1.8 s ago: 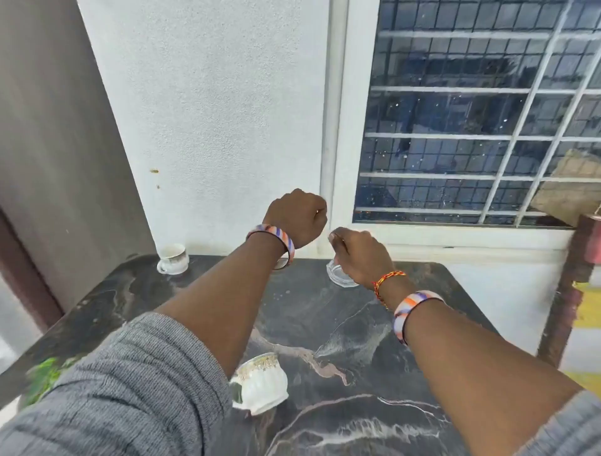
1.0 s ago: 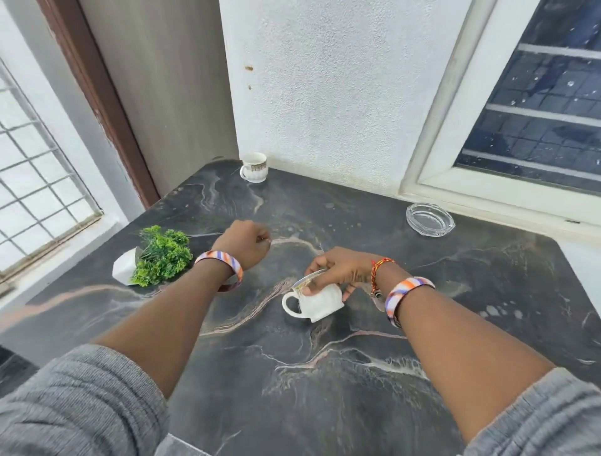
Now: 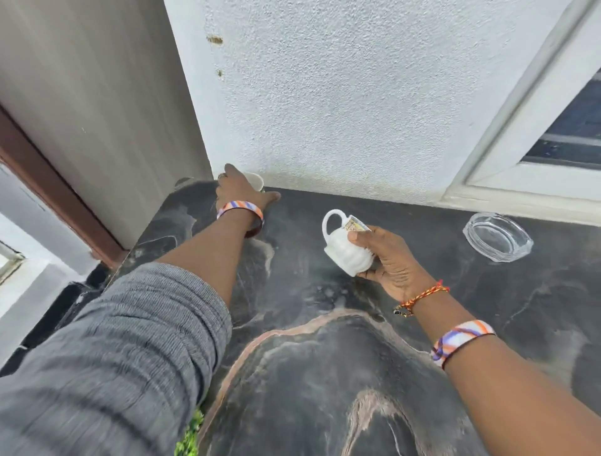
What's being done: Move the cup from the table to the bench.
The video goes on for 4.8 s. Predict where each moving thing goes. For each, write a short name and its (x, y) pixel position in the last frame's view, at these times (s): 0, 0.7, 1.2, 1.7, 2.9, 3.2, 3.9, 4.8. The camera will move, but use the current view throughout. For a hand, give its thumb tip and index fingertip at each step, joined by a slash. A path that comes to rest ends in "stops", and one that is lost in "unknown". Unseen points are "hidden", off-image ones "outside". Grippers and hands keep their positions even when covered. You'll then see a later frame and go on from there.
white cup with gold trim: (347, 246) (543, 299) outside outside outside outside outside outside
white cup with gold trim: (251, 184) (429, 243) outside outside outside outside outside outside
left hand: (279, 194)/(235, 174) (442, 248)/(410, 200) outside outside outside outside outside outside
right hand: (344, 238)/(349, 232) (543, 281)/(538, 278) outside outside outside outside outside outside

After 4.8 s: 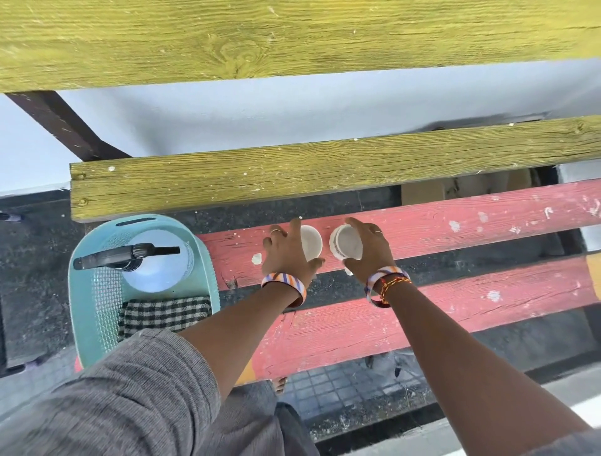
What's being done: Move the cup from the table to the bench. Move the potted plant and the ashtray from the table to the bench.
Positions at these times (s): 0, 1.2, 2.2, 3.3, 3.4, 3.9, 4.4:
left hand: (322, 260)/(296, 221) outside unknown
right hand: (347, 260)/(349, 216) outside unknown

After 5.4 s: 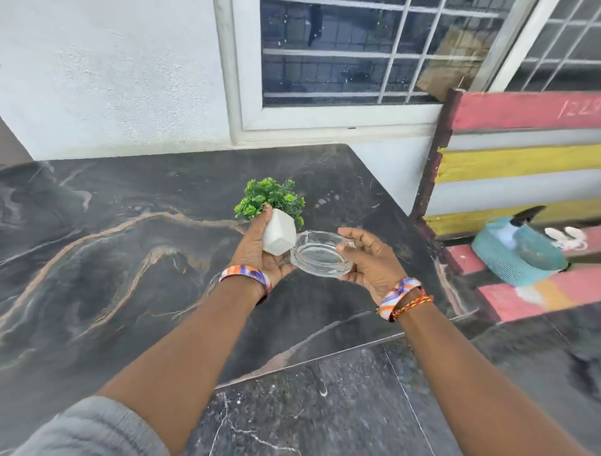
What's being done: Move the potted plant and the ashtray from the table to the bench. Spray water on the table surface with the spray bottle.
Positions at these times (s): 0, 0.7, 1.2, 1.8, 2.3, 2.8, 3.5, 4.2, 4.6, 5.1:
small green plant in white pot: (272, 213) outside outside outside outside stops
clear glass ashtray: (322, 254) outside outside outside outside outside outside outside outside hidden
white spray bottle with black trigger: (512, 228) (512, 228) (512, 228) (512, 228) (512, 228) (512, 228) (512, 228) (529, 229) (591, 226) (584, 222)
left hand: (276, 208)/(289, 223) outside/(598, 258) outside outside outside/(586, 275) (589, 288)/(568, 268) (552, 200)/(546, 187) (506, 222)/(498, 221) (534, 224)/(539, 238) (524, 219)/(536, 242)
right hand: (336, 245)/(335, 234) outside outside outside outside outside (540, 235)/(544, 223) (535, 211)/(550, 209) outside/(594, 190) (590, 153)/(586, 162)

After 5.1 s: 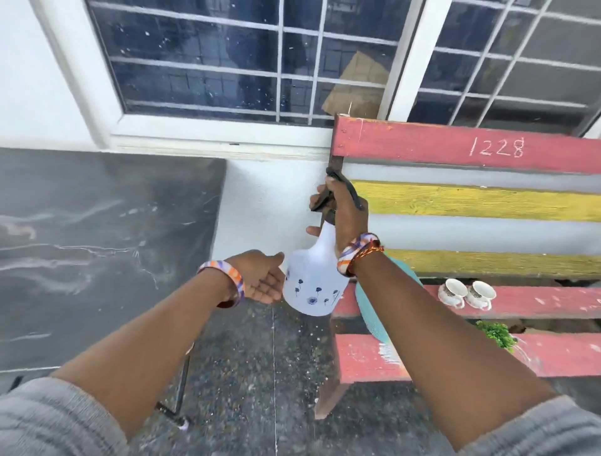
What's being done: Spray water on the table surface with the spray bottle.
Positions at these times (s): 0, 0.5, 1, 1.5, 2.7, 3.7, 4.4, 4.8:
white spray bottle with black trigger: (318, 263) (227, 218) (169, 225) (117, 308) outside outside outside (163, 429)
left hand: (283, 253)/(283, 281) (102, 240)/(97, 239) (45, 253)/(30, 254) outside outside outside outside (115, 278)/(138, 268)
right hand: (324, 181)/(315, 191) (178, 152)/(182, 167) (115, 149)/(122, 171) (47, 212)/(52, 235) outside outside (6, 357)/(10, 387) (187, 305)/(170, 323)

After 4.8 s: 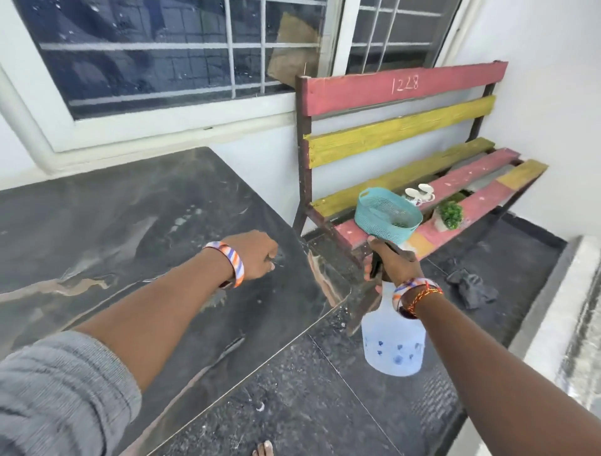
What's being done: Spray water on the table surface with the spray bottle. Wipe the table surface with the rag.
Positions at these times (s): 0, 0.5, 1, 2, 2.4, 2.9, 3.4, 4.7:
white spray bottle with black trigger: (393, 324) (424, 260) (436, 210) (381, 202) stops
checkered rag: hidden (393, 225) (393, 225) (393, 225) (390, 222) (399, 201) (413, 153) (231, 218)
left hand: (275, 260)/(274, 249) (350, 206)/(343, 209) (371, 202)/(367, 206) (361, 203)/(356, 206) (357, 203)/(355, 212) (377, 210)/(372, 212) (436, 150)/(410, 153) (216, 192)/(195, 195)
right hand: (367, 242)/(367, 257) (420, 226)/(418, 217) (427, 192)/(436, 182) (384, 216)/(392, 210) (387, 225)/(388, 231) (404, 195)/(409, 196) (407, 125)/(406, 126) (226, 176)/(234, 165)

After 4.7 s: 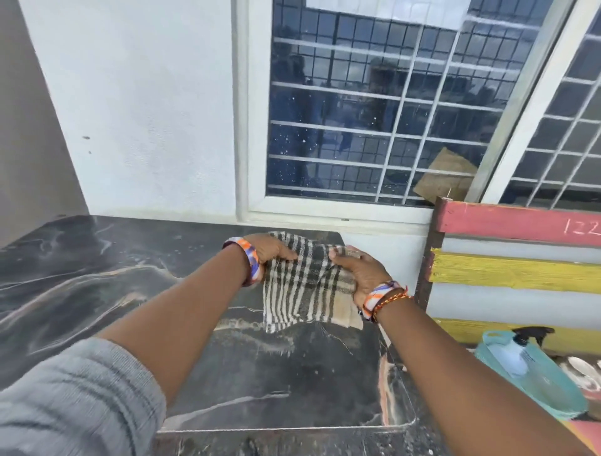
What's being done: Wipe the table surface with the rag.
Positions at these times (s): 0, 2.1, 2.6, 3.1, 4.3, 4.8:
checkered rag: (310, 284) (353, 330) (343, 349) (357, 342) (359, 363) (294, 386)
left hand: (307, 261)/(296, 259) (368, 288)/(368, 285) (388, 322)/(381, 313) (244, 323)/(247, 323) (185, 359)/(179, 365) (185, 359)/(178, 363)
right hand: (319, 253)/(334, 248) (373, 283)/(357, 295) (363, 290)/(365, 293) (343, 306)/(344, 316) (341, 366)/(343, 340) (275, 416)/(278, 374)

